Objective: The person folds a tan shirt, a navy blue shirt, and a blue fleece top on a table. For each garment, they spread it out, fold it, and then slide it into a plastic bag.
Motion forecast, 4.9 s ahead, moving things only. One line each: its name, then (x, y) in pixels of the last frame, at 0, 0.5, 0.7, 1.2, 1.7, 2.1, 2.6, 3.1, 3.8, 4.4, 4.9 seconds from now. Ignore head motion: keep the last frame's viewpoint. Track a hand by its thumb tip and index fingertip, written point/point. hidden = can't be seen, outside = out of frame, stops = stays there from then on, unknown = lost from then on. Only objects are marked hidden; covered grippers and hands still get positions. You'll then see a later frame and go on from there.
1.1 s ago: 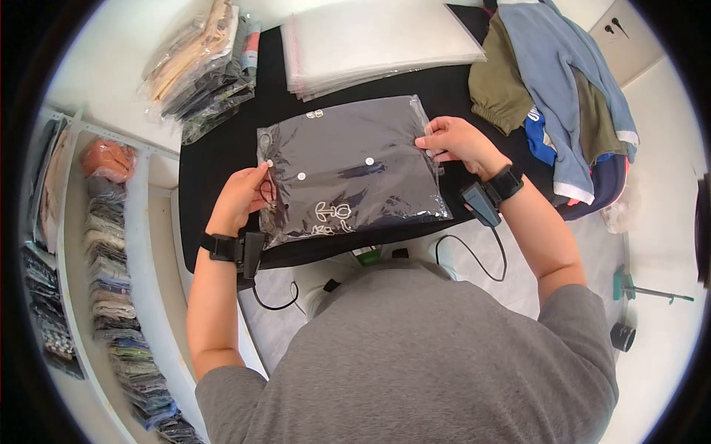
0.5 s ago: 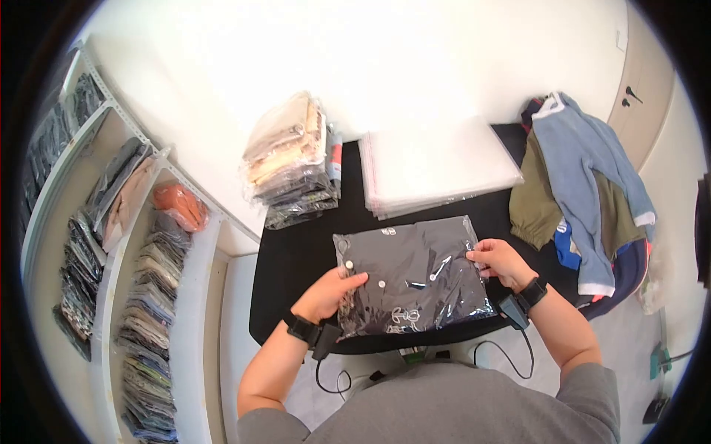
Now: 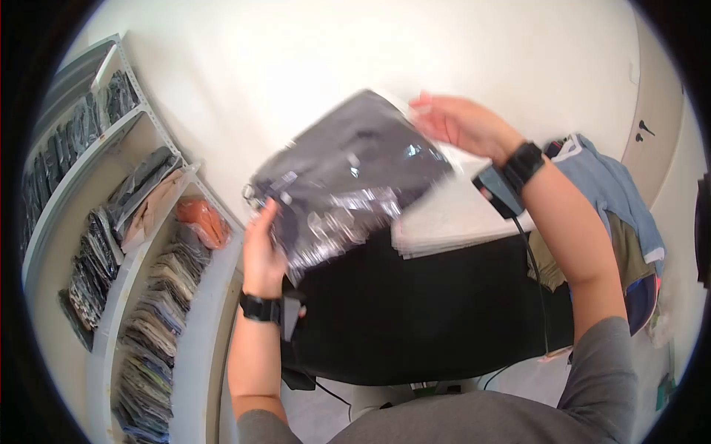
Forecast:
navy shirt in clear plastic bag: (344, 178) (313, 152) stops
blue fleece top with white trim: (600, 186) (600, 186) (600, 186) (600, 186) (600, 196) (611, 204) (645, 253) (568, 267) (432, 289) (424, 322) (417, 261)
left hand: (272, 202)/(282, 195) (293, 162)/(296, 166) (291, 159)/(298, 160) (365, 241)/(369, 239) (387, 250)/(391, 249) (392, 253)/(396, 251) (510, 336)/(516, 279) (437, 261)/(445, 231) (277, 239)/(284, 204) (328, 265)/(335, 261) (250, 216)/(259, 206)
right hand: (425, 97)/(414, 108) (491, 236)/(481, 246) (499, 250)/(490, 254) (520, 245)/(515, 245) (596, 206)/(605, 210) (628, 174)/(622, 179) unknown

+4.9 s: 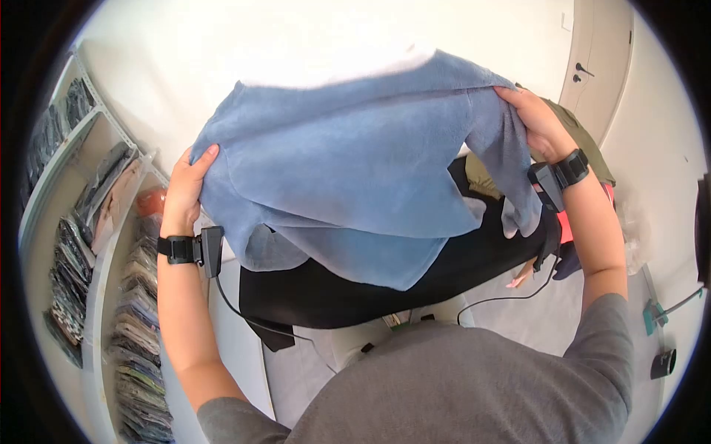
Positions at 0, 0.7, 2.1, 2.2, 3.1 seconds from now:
blue fleece top with white trim: (355, 166) (406, 196) (427, 214) (424, 220) (417, 193)
left hand: (214, 145)/(219, 143) (171, 61)/(157, 63) (349, 145)/(345, 141) (324, 168)/(320, 165) (318, 91)/(308, 75)
right hand: (497, 87)/(481, 91) (568, 173)/(541, 167) (533, 209)/(535, 218) stops

